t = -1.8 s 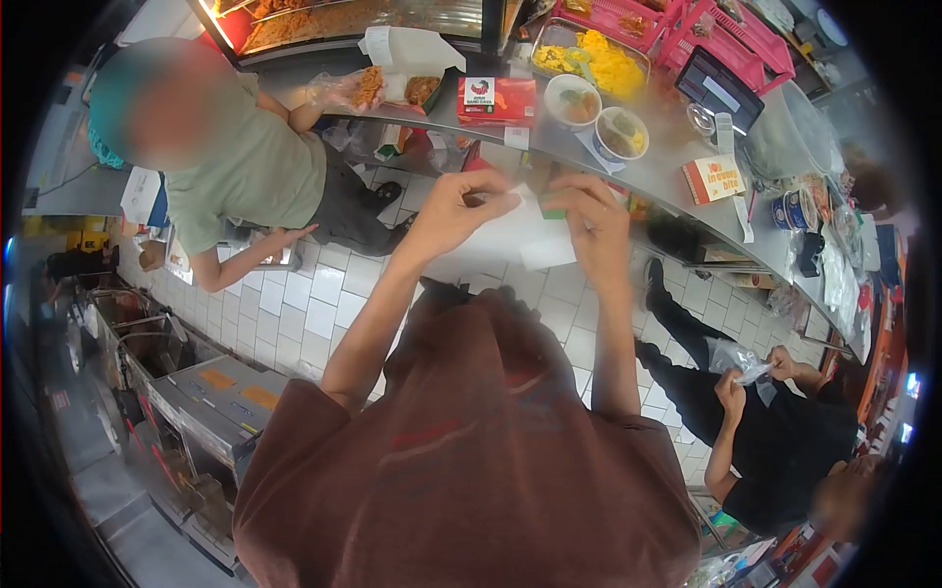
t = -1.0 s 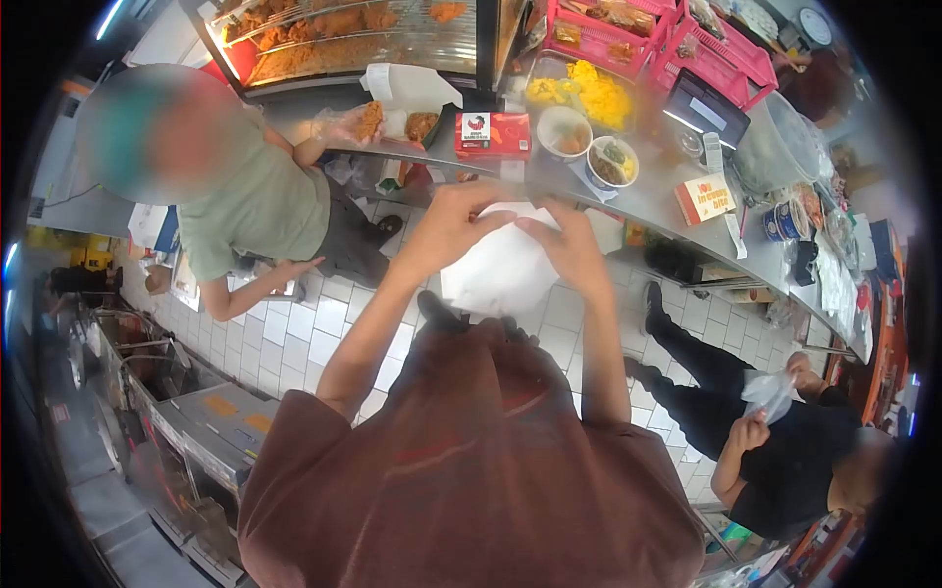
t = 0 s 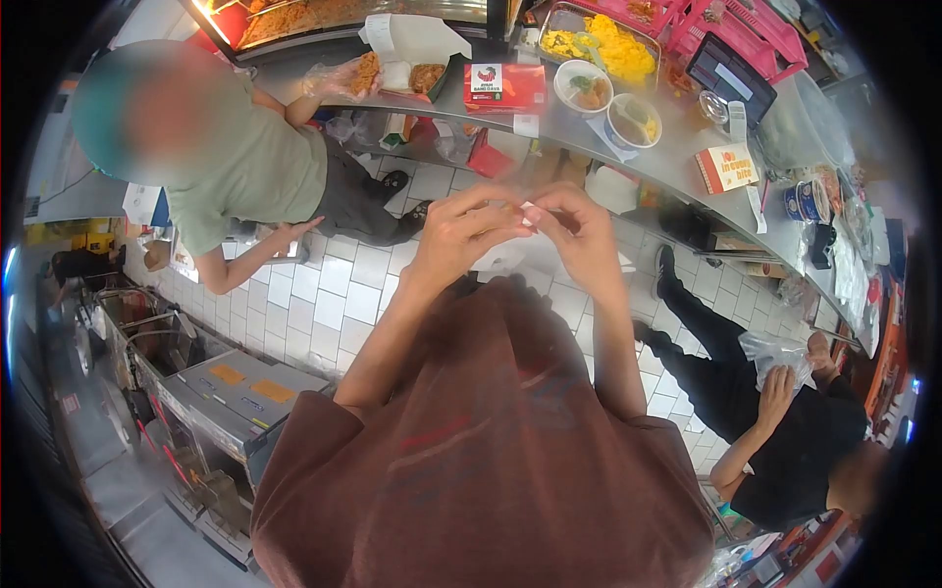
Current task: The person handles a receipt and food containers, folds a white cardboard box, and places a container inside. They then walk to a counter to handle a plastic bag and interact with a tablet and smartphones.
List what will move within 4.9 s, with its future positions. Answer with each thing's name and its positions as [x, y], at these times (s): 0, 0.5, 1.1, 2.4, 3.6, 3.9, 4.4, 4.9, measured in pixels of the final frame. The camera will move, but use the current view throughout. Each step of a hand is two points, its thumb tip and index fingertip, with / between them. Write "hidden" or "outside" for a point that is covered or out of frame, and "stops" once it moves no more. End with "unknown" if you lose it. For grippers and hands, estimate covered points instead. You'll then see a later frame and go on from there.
white cardboard food box with orange and green print: [518, 253] [513, 260] [505, 209] [515, 215] [582, 174] [548, 217] [538, 220] [543, 261]
left hand: [522, 231]/[510, 225] [518, 227]/[516, 200] [485, 162]/[483, 158] [494, 187]/[484, 176] [478, 201]/[483, 193] [456, 200]/[458, 193] [467, 204]/[460, 187] [475, 201]/[473, 193]
right hand: [529, 214]/[530, 210] [528, 227]/[530, 217] [574, 167]/[575, 150] [530, 194]/[547, 165] [508, 213]/[525, 175] [485, 209]/[492, 192] [480, 219]/[488, 187] [508, 245]/[517, 206]

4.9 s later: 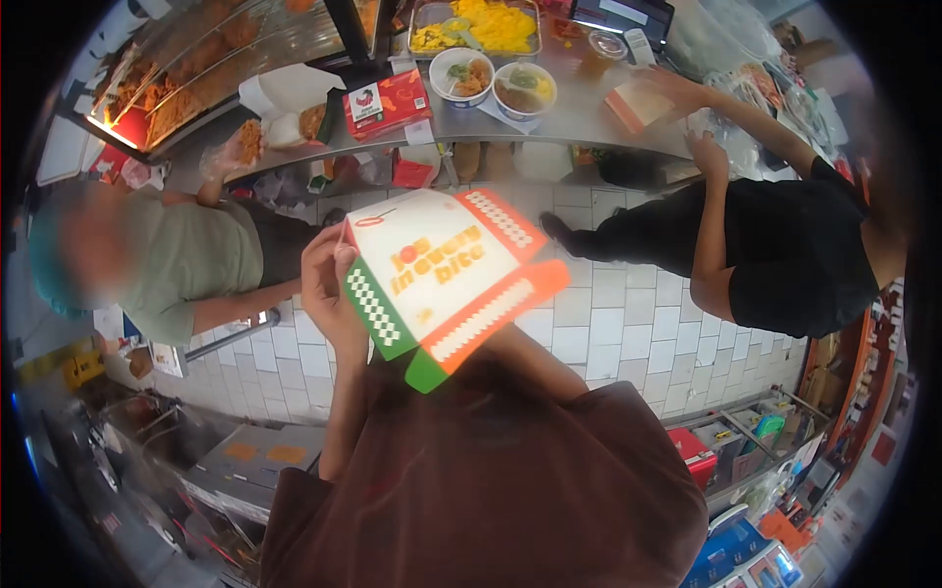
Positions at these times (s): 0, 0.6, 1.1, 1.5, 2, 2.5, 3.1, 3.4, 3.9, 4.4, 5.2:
white cardboard food box with orange and green print: [442, 279] [469, 233] [471, 210] [402, 232] [358, 237] [369, 231] [346, 248] [361, 248] [386, 275] [490, 221] [456, 244]
left hand: [349, 250]/[347, 241] [384, 171]/[384, 166] [392, 186]/[387, 169] [365, 213]/[351, 207] [398, 221]/[389, 209] [424, 237]/[412, 216] [409, 236]/[384, 204] [414, 230]/[395, 204] [409, 229]/[397, 206] [454, 260]/[436, 231] [403, 231]/[395, 207]
right hand: [403, 275]/[403, 232] [468, 233]/[484, 191] [470, 202]/[501, 156] [475, 224]/[510, 176] [436, 259]/[428, 234] [447, 240]/[455, 224] [440, 242]/[436, 229] [437, 232]/[435, 218] [448, 233]/[448, 215] [451, 202]/[468, 154] [491, 206]/[500, 191]

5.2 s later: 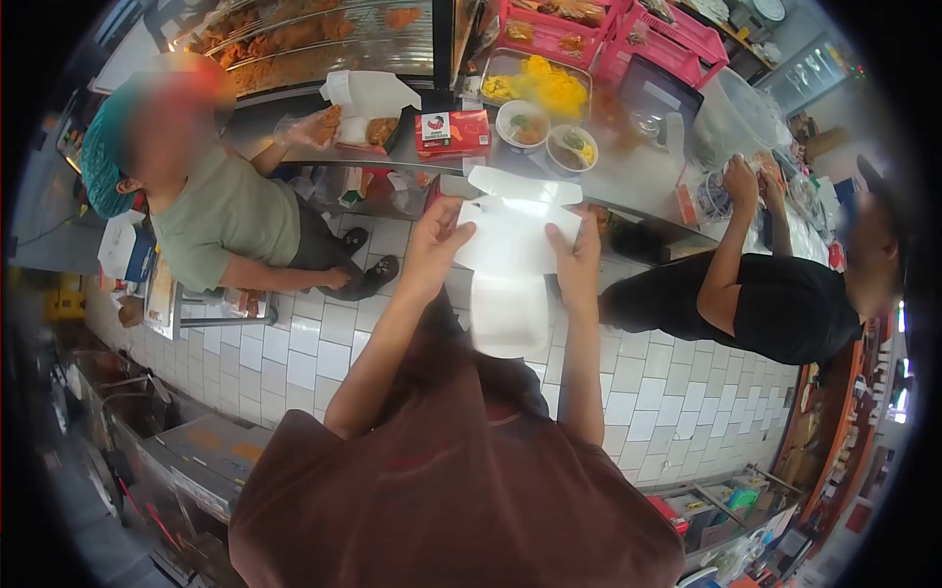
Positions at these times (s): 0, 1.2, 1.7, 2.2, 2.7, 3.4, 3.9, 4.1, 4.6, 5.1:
white cardboard food box with orange and green print: [515, 250] [518, 303] [505, 303] [507, 290] [497, 297] [499, 301] [500, 296] [504, 300] [496, 306] [491, 319]
left hand: [475, 228]/[473, 206] [490, 256]/[490, 255] [501, 249]/[497, 246] [501, 235]/[502, 233] [490, 250]/[494, 241] [486, 255]/[481, 239] [483, 249]/[486, 235] [489, 252]/[492, 235] [489, 268]/[481, 263] [481, 257]/[477, 249]
right hand: [548, 226]/[556, 216] [526, 261]/[532, 241] [508, 258]/[513, 251] [522, 255]/[528, 251] [507, 238]/[511, 239] [502, 251]/[498, 246] [500, 246]/[493, 239] [511, 241]/[505, 238] [506, 247]/[499, 248] [495, 271]/[491, 261]

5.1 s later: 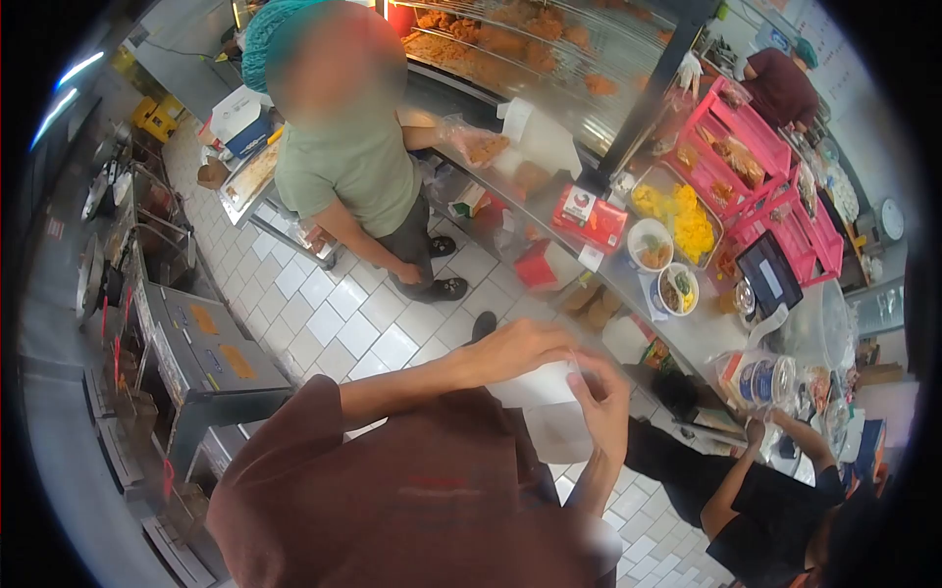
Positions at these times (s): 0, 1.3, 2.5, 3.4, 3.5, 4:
white cardboard food box with orange and green print: [548, 407] [582, 331] [636, 321] [549, 347] [561, 331] [553, 239]
left hand: [572, 354]/[572, 345] [574, 288]/[578, 281] [626, 320]/[636, 306] [570, 289]/[571, 290] [563, 294]/[560, 298] [524, 233]/[518, 228]
right hand: [574, 370]/[576, 361] [628, 337]/[648, 337] [625, 329]/[636, 313] [629, 315]/[597, 313] [641, 311]/[604, 310] [564, 264]/[550, 269]

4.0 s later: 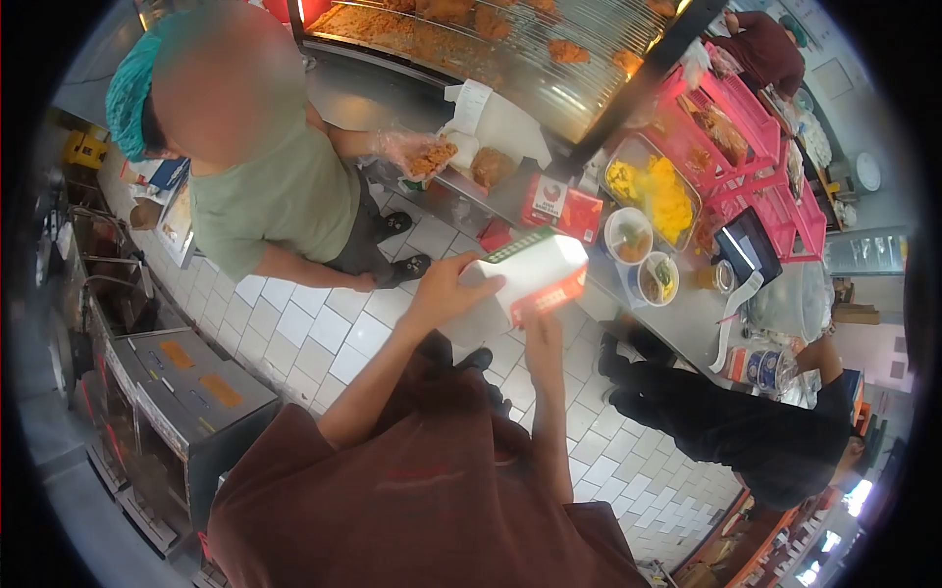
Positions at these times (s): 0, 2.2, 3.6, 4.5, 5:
left hand: [498, 277]/[490, 263] [595, 461]/[591, 454] [763, 527]/[762, 525] [785, 522]/[785, 521] [787, 533]/[786, 531]
right hand: [545, 302]/[528, 300] [559, 528]/[554, 525] [737, 550]/[736, 548] [753, 544]/[752, 555] [759, 541]/[751, 554]

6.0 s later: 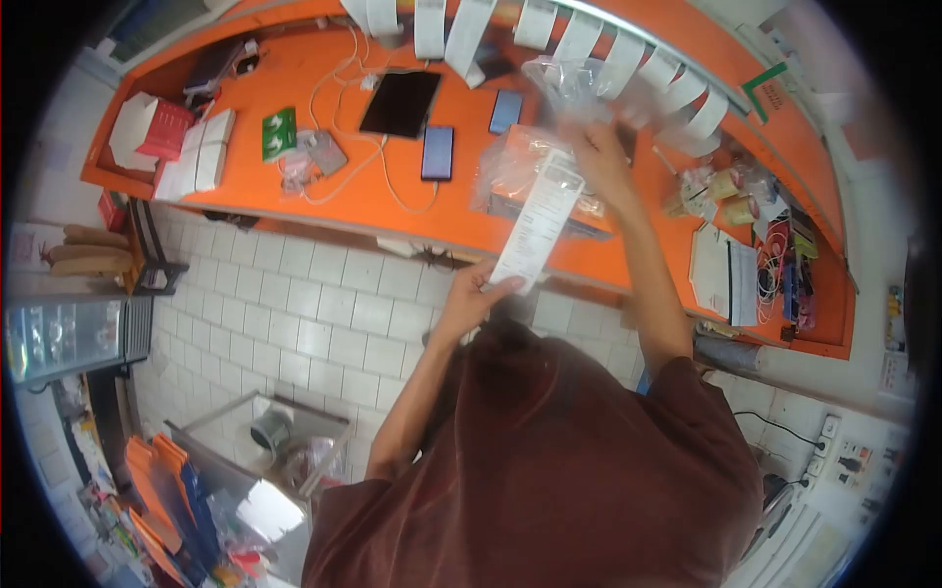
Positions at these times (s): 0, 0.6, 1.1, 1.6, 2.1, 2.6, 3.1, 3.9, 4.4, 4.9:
clear plastic bag with boxed order and receipt: [542, 184] [635, 4] outside stops
left hand: [518, 281]/[522, 266] [543, 146]/[541, 134] [507, 156]/[506, 158] [460, 169]/[466, 176] [454, 213]/[455, 221] [463, 209]/[463, 218] [481, 195]/[477, 201] [471, 198]/[468, 202] [467, 224]/[463, 227] [415, 199]/[412, 198]
right hand: [565, 117]/[564, 141] outside outside [686, 71]/[658, 81] [596, 180]/[608, 174] [618, 171]/[612, 178] [625, 185]/[614, 185] [614, 176]/[620, 183] [555, 180]/[569, 168] [454, 189]/[462, 163]

